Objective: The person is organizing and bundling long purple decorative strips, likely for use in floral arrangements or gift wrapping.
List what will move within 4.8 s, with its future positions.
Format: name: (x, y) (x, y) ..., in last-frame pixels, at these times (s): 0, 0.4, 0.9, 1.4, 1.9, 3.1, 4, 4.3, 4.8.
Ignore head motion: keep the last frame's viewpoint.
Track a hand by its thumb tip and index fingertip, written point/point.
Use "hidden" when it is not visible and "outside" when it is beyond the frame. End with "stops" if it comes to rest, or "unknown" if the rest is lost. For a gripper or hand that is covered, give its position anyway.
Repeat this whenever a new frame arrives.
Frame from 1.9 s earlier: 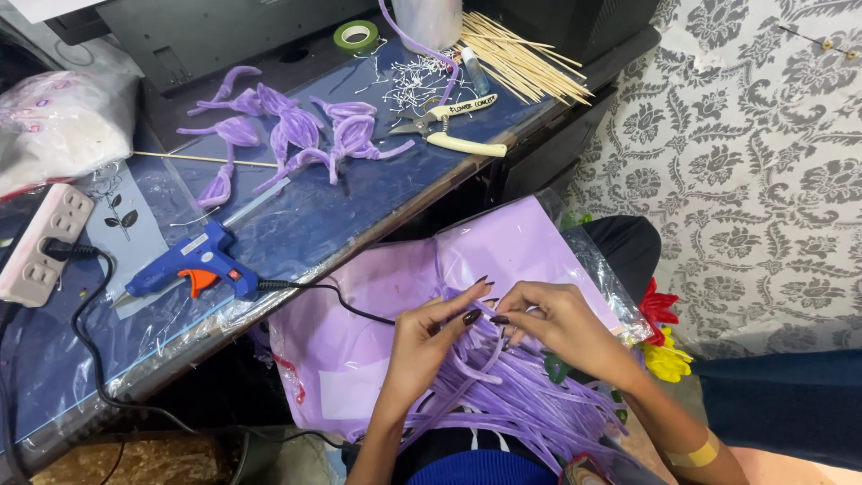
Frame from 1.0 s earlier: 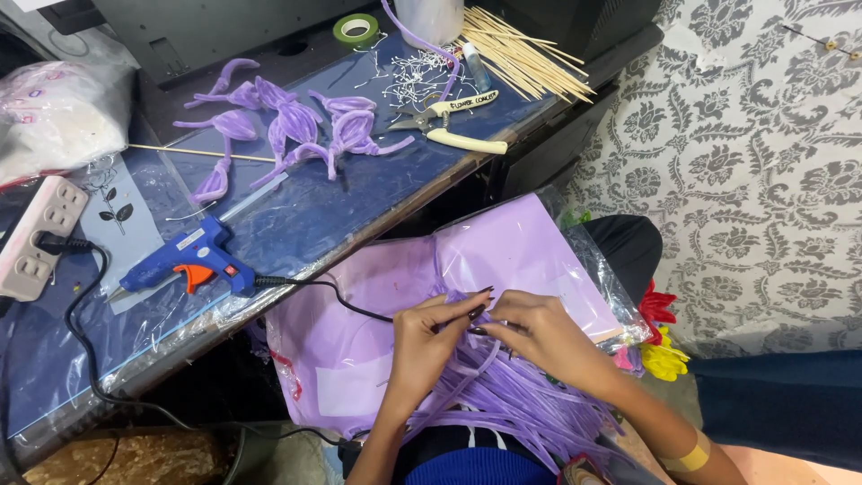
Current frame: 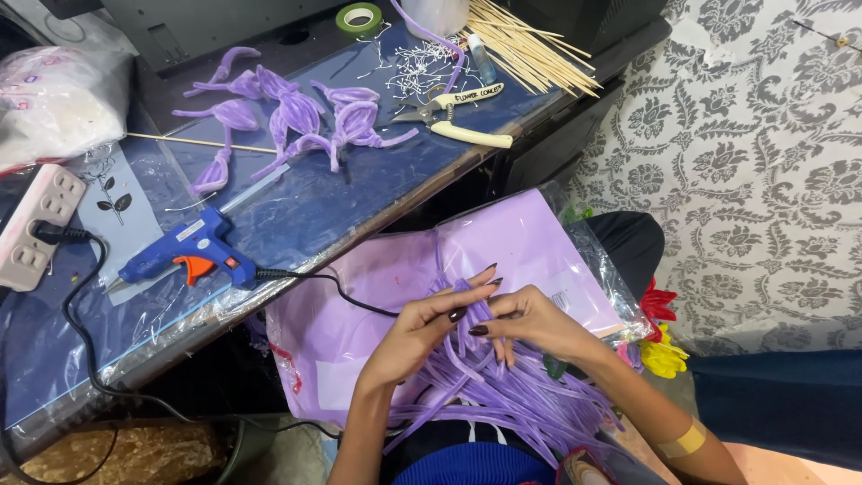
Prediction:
left hand: (465, 317)/(492, 287) (479, 323)/(503, 290) (481, 324)/(504, 291) (477, 314)/(500, 267) (465, 316)/(489, 264) (452, 322)/(484, 263) (494, 334)/(477, 265) (461, 325)/(485, 319) (464, 320)/(475, 329)
right hand: (482, 333)/(476, 338) (480, 338)/(475, 340) (483, 346)/(481, 348) (476, 326)/(466, 331) (476, 329)/(474, 341) (485, 333)/(466, 335) (477, 337)/(470, 343) (494, 328)/(496, 343) (489, 302)/(486, 313)

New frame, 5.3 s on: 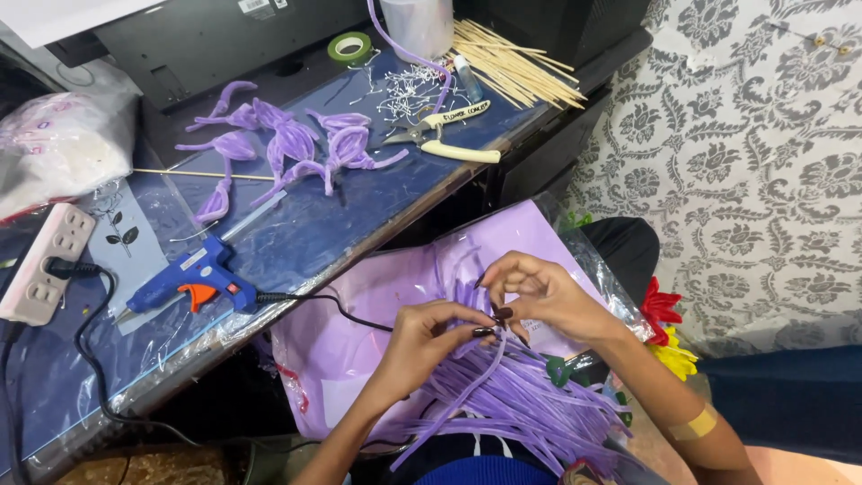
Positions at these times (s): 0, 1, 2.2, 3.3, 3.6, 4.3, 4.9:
purple pipe-cleaner petal: (485, 304) (482, 323) (477, 326) (474, 325) (474, 327) (473, 332) (499, 372)
left hand: (483, 330)/(493, 322) (490, 355)/(504, 348) (459, 349)/(484, 357) (453, 354)/(487, 354) (457, 349)/(488, 356) (428, 354)/(480, 357) (454, 389)/(503, 406)
right hand: (499, 311)/(484, 279) (511, 327)/(515, 324) (493, 337)/(509, 331) (489, 323)/(496, 326) (497, 324)/(510, 327) (490, 318)/(499, 326) (487, 357)/(486, 361)

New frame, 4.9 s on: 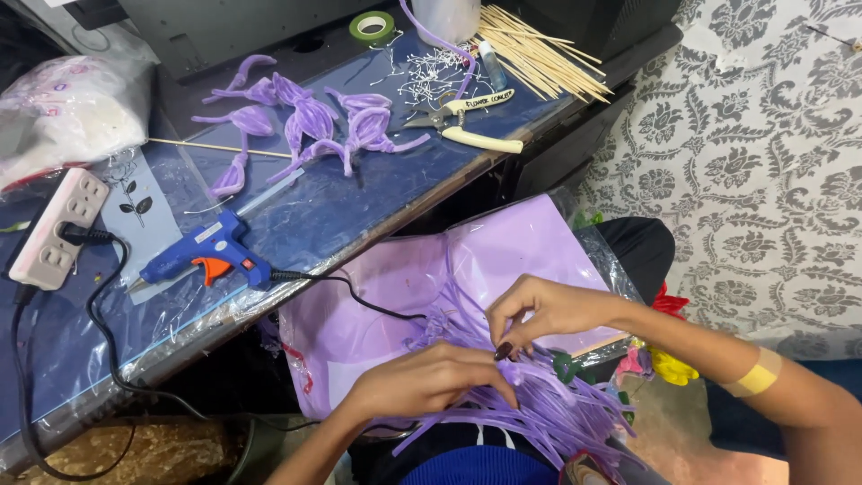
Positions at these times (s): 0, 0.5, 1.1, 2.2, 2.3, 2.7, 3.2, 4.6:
purple pipe-cleaner petal: (512, 366) (488, 305) (490, 307) (488, 290) (486, 287) (490, 303) (516, 316) (483, 333)
left hand: (465, 381)/(516, 401) (477, 310)/(477, 291) (457, 334)/(476, 333) (481, 299)/(484, 297) (475, 295)/(478, 291) (477, 305)/(480, 313) (493, 331)/(506, 348) (473, 322)/(507, 330)
right hand: (500, 351)/(499, 355) (514, 314)/(499, 304) (508, 311)/(502, 313) (515, 300)/(510, 309) (508, 302)/(505, 312) (515, 310)/(502, 301) (503, 306)/(498, 324) (517, 309)/(505, 301)

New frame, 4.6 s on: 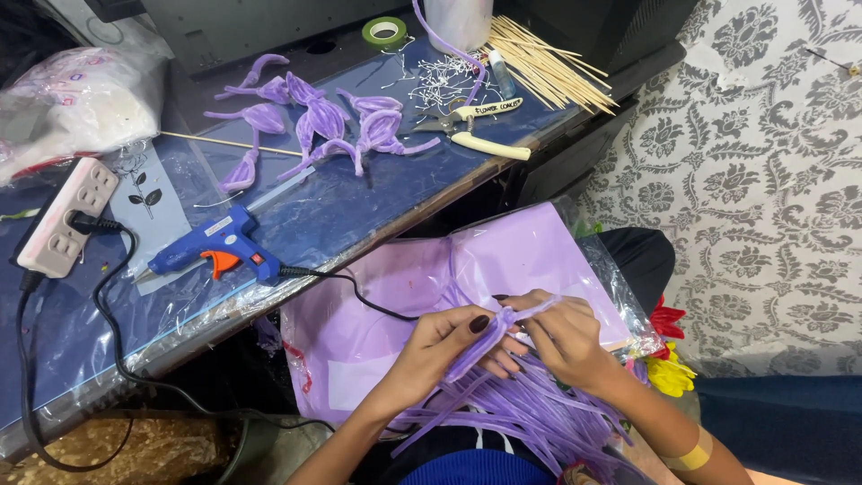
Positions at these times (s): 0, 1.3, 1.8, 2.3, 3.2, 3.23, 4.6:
purple pipe-cleaner petal: (490, 334) (494, 310) (497, 311) (507, 315) (501, 311) (500, 310) (562, 286)
left hand: (482, 323)/(514, 332) (495, 305)/(488, 287) (495, 322)/(496, 329) (514, 327)/(513, 340) (499, 325)/(492, 337) (500, 325)/(493, 337) (544, 295)/(554, 298)
right hand: (524, 312)/(512, 304) (497, 307)/(492, 316) (535, 349)/(516, 330) (548, 322)/(527, 308) (530, 309)/(526, 312) (529, 309)/(528, 314) (596, 322)/(597, 301)

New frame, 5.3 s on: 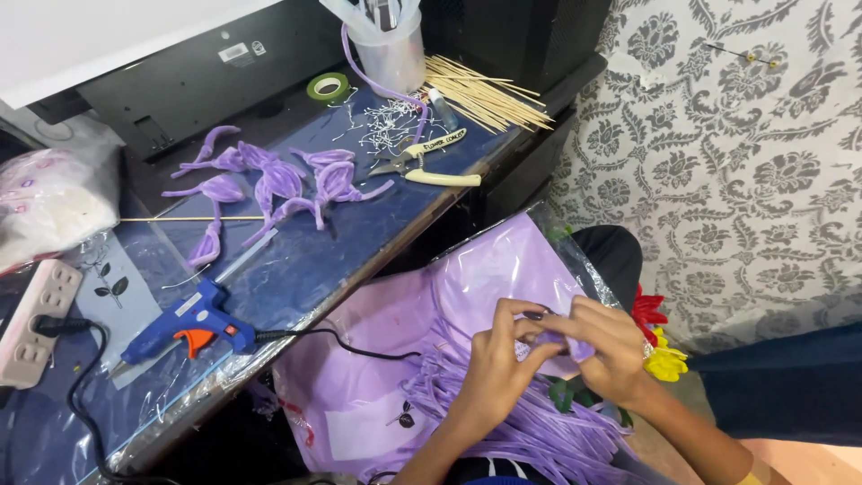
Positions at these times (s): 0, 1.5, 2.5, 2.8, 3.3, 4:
purple pipe-cleaner petal: (566, 339) (558, 337) (569, 312) (558, 338) (557, 374) (569, 383)
left hand: (563, 346)/(540, 312) (540, 337)/(549, 344) (520, 325)/(522, 329) (549, 359)/(552, 352) (555, 359)/(533, 384) (550, 377)/(562, 364)
right hand: (571, 339)/(540, 320) (558, 328)/(564, 321) (581, 310)/(576, 306) (542, 350)/(526, 302) (546, 346)/(513, 341) (536, 376)/(515, 348)

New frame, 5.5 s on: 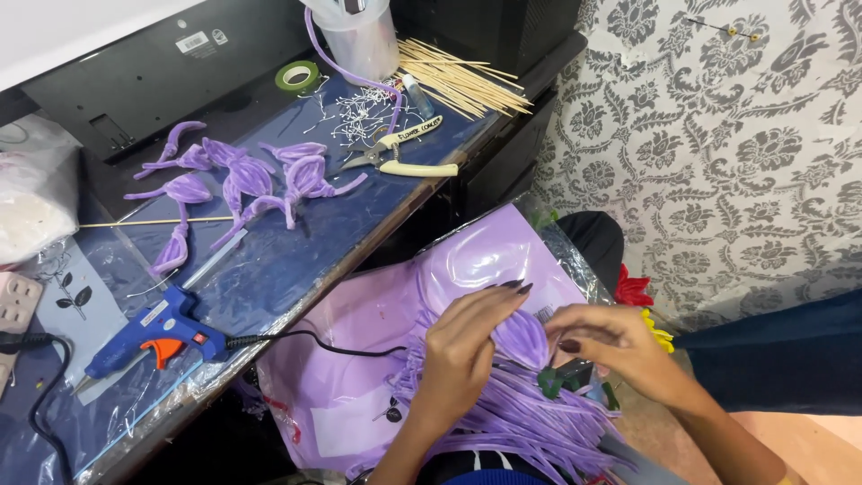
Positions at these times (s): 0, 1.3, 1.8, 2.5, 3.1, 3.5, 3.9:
purple pipe-cleaner petal: (521, 337) (551, 307) (533, 336) (515, 337) (520, 351) (527, 370) (542, 356)
left hand: (478, 331)/(522, 297) (500, 315)/(505, 292) (509, 319)/(520, 306) (495, 345)/(486, 371) (500, 348)/(517, 321) (531, 368)/(534, 340) (531, 362)/(526, 345)
right hand: (561, 344)/(540, 334) (548, 322)/(530, 333) (527, 347)/(512, 361) (523, 355)/(508, 357) (516, 368)/(489, 399) (540, 416)/(484, 420) (576, 366)/(510, 361)

